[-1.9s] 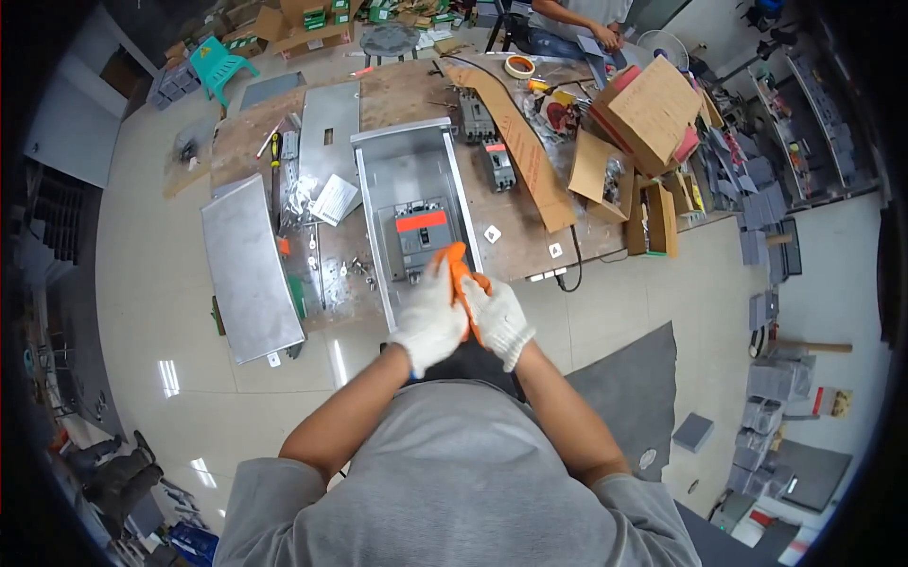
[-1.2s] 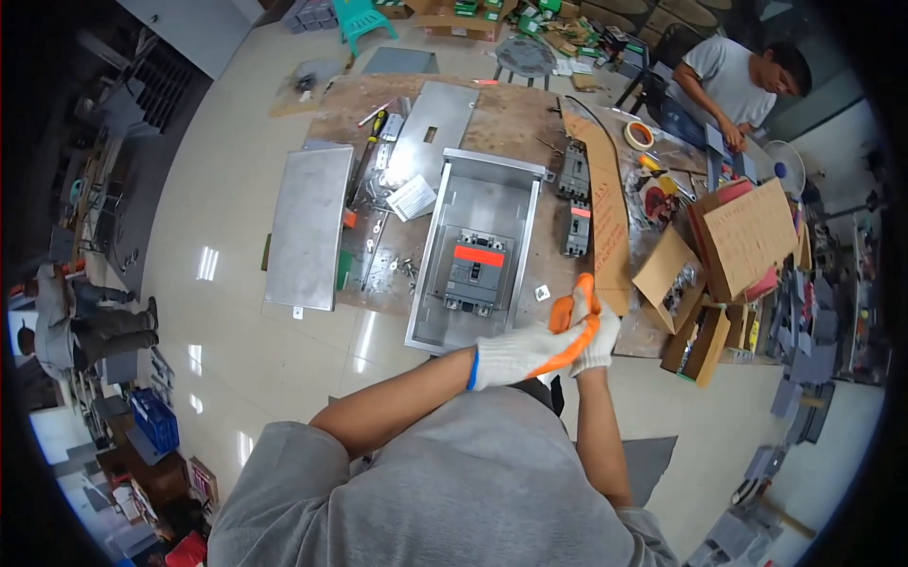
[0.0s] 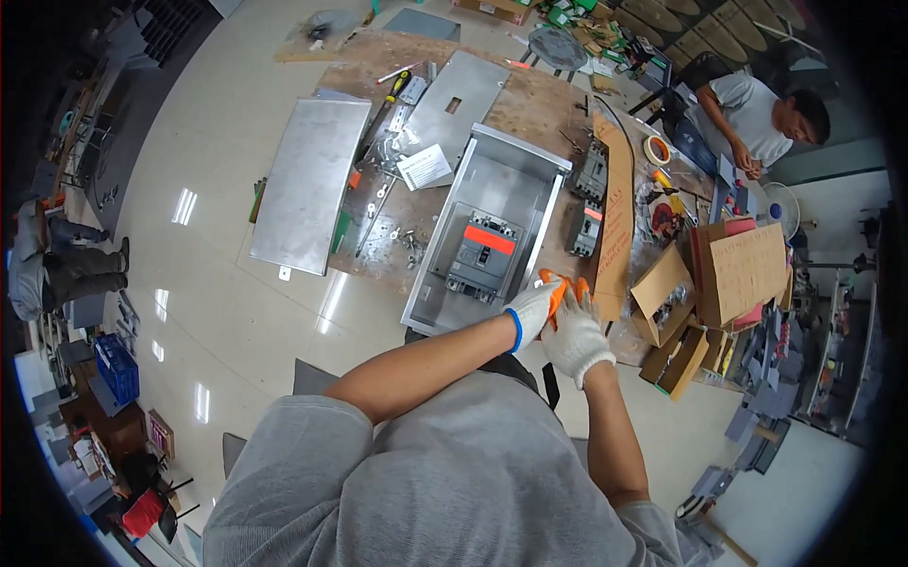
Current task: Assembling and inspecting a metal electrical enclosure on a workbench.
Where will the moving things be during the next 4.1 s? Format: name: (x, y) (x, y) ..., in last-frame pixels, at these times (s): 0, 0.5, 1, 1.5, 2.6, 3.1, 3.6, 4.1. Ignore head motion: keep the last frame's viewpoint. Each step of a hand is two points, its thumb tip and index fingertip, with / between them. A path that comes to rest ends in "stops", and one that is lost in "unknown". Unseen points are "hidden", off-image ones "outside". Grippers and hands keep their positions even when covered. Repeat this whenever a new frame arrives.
long metal hex key: (375, 217) (375, 217) (375, 217) (375, 217) (381, 215) (377, 220) (442, 264) (505, 264)
orange and white work gloves: hidden hidden (576, 298) (600, 302) (639, 276) stops
left hand: (558, 280)/(570, 288) (567, 282)/(575, 285) (561, 219)/(562, 236) (622, 328)/(622, 325) (365, 253)/(360, 251) (361, 242)/(359, 237) (432, 278)/(441, 260) (427, 219)/(429, 214)
right hand: (551, 321)/(557, 278) (551, 322)/(558, 303) (567, 344)/(572, 321) (634, 297)/(618, 289) (568, 308)/(562, 297) (516, 302)/(518, 281) (476, 284)/(464, 262) (507, 292)/(515, 285)

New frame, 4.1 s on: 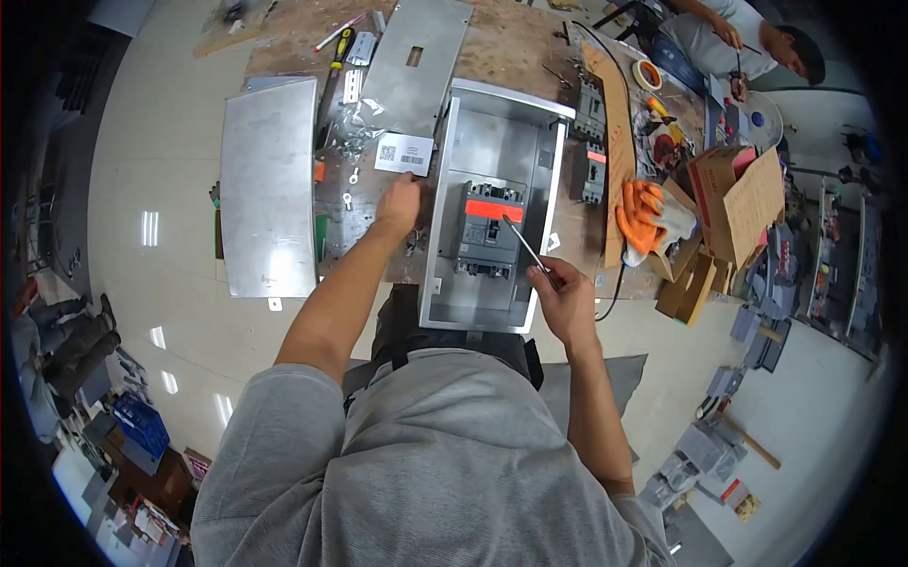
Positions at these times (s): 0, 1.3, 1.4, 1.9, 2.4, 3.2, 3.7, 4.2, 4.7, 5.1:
long metal hex key: (528, 247) (573, 289) (586, 285) (567, 276) (550, 272) (541, 274) (532, 270) (529, 257) (511, 245) (508, 230)
left hand: (414, 191)/(416, 184) (488, 328)/(483, 312) (476, 310)/(466, 292) (409, 251)/(402, 243) (376, 222)/(376, 211) (398, 214)/(399, 209) (389, 213)/(393, 206) (380, 212)/(379, 213) (375, 222)/(375, 217) (394, 208)/(394, 206)
right hand: (532, 273)/(537, 261) (552, 306)/(550, 309) (563, 304)/(561, 304) (553, 297)/(552, 293) (540, 297)/(539, 294) (530, 299)/(530, 296) (523, 294)/(521, 291) (513, 286)/(512, 279) (493, 271)/(492, 261) (493, 258)/(491, 252)

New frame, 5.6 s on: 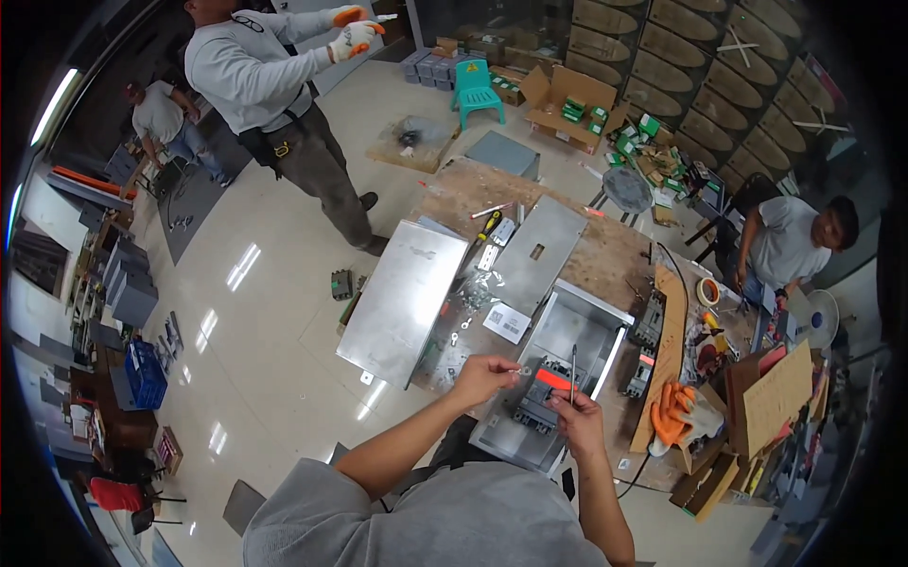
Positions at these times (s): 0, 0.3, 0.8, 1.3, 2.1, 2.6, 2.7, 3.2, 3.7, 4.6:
long metal hex key: (573, 378) (574, 379) (571, 379) (588, 376) (590, 379) (595, 375) (595, 377) (591, 378) (584, 396) (575, 397)
small metal cable lug: (522, 371) (531, 381) (531, 381) (537, 389) (540, 389) (541, 372) (543, 376) (553, 393) (540, 374) (553, 413)
left hand: (513, 375)/(517, 367) (522, 388)/(526, 378) (520, 387)/(525, 379) (526, 393)/(530, 386) (528, 394)/(533, 386) (533, 380)/(534, 372) (535, 383)/(536, 374) (547, 398)/(552, 389) (542, 383)/(544, 387) (545, 419)/(545, 416)
right hand: (554, 399)/(553, 394) (557, 400)/(555, 395) (553, 400)/(552, 394) (563, 395)/(563, 391) (566, 395)/(567, 390) (565, 392)/(568, 387) (568, 392)/(570, 387) (562, 396)/(564, 388) (587, 383)/(586, 377) (561, 416)/(559, 409)

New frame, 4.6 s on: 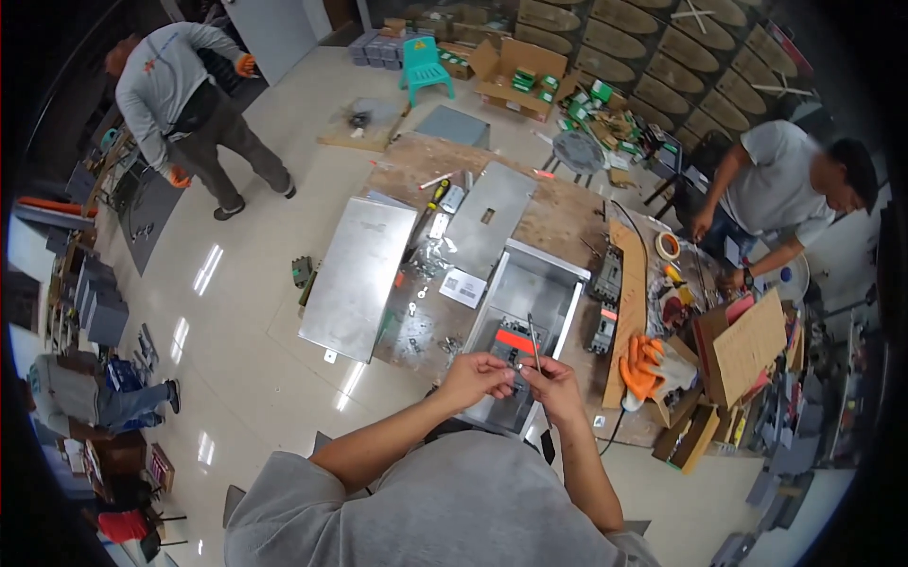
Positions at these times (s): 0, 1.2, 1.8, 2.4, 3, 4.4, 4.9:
long metal hex key: (535, 349) (545, 371) (549, 382) (520, 381) (512, 386) (501, 374) (487, 370)
small metal cable lug: (515, 367) (486, 375) (492, 391) (487, 376) (486, 371) (478, 371) (476, 366)
left hand: (507, 374)/(507, 371) (477, 375)/(479, 373) (483, 393)/(484, 391) (484, 381)/(483, 378) (482, 377)/(482, 374) (479, 372)/(475, 369) (479, 373)/(469, 366)
right hand: (523, 369)/(520, 363) (540, 378)/(539, 366) (559, 409)/(557, 388) (548, 401)/(542, 389) (543, 404)/(535, 394) (530, 377)/(524, 375) (513, 377)/(518, 377)

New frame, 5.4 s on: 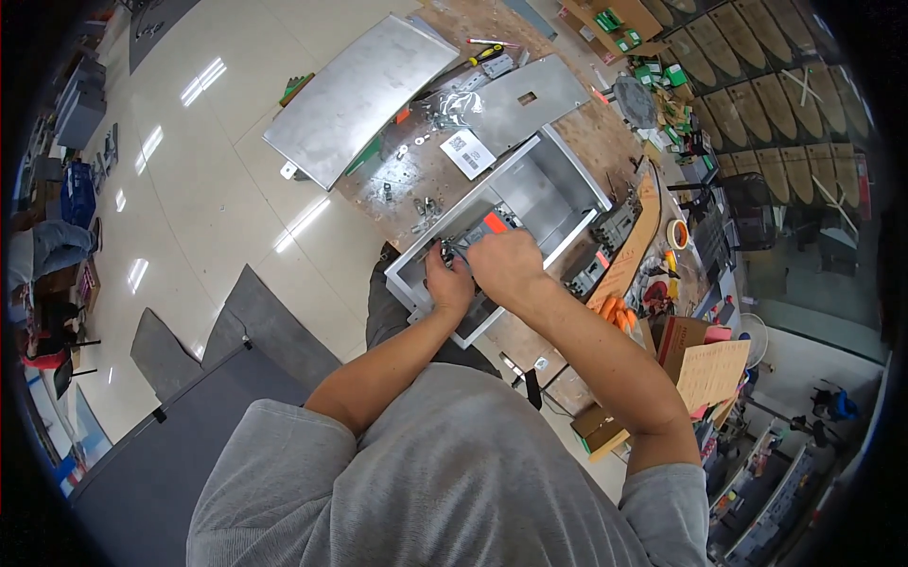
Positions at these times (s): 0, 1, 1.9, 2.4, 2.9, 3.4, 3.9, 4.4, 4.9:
long metal hex key: (461, 249) (457, 245) (447, 243) (441, 241) (435, 240) (428, 238) (520, 289) (534, 288) (536, 288)
left hand: (454, 256)/(436, 239) (463, 257)/(446, 244) (459, 253)/(455, 247) (464, 252)/(465, 238) (444, 244)/(447, 240) (445, 231)/(447, 226) (483, 225)/(496, 217) (390, 204)/(388, 192) (394, 227)/(386, 232)
right hand: (483, 266)/(490, 267) (484, 264)/(487, 267) (474, 258)/(479, 256) (459, 252)/(461, 242) (464, 242)/(474, 240) (458, 220)/(480, 219) (507, 241)/(496, 234) (516, 314)/(520, 309) (521, 256)/(527, 246)

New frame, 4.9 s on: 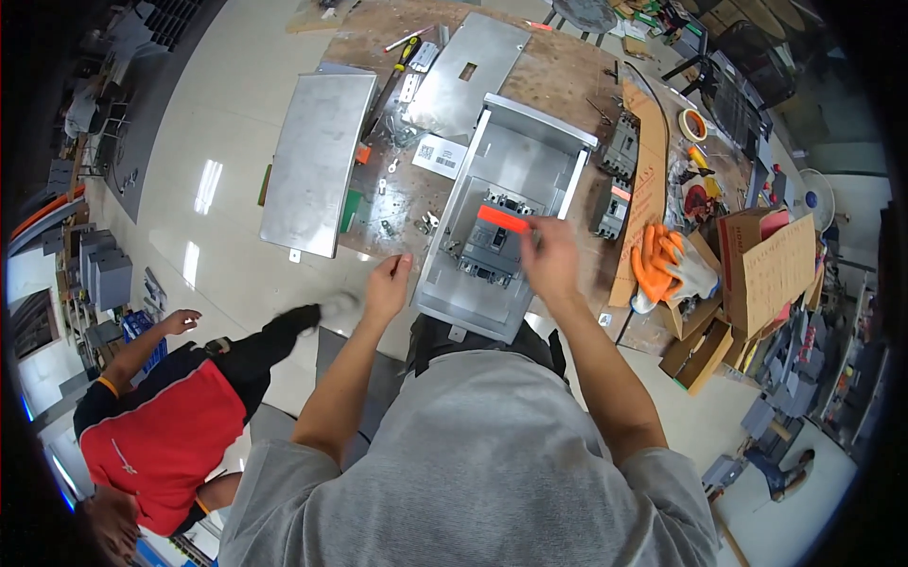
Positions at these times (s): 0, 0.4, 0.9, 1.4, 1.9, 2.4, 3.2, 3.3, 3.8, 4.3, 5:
gray circuit breaker with wide red label: (497, 237) (497, 237) (497, 237) (497, 237) (497, 237) (497, 237) (500, 235) (500, 235) (526, 202) stops
left hand: (406, 258)/(405, 263) (405, 254)/(408, 263) (393, 260)/(403, 268) (392, 278)/(395, 281) (385, 288)/(387, 292) (385, 291)/(388, 294) (492, 279)/(468, 238) (505, 273)/(476, 224) (503, 238)/(485, 209) (458, 241)/(457, 243) (463, 249)/(458, 250)
right hand: (527, 235)/(529, 222) (460, 245)/(464, 219) (455, 261)/(456, 241) (455, 314)/(452, 299) (444, 291)/(442, 276) (446, 290)/(448, 287) (513, 272)/(513, 269) (543, 273)/(541, 271) (585, 296)/(583, 292) (577, 287)/(576, 283) (571, 286)/(565, 280)

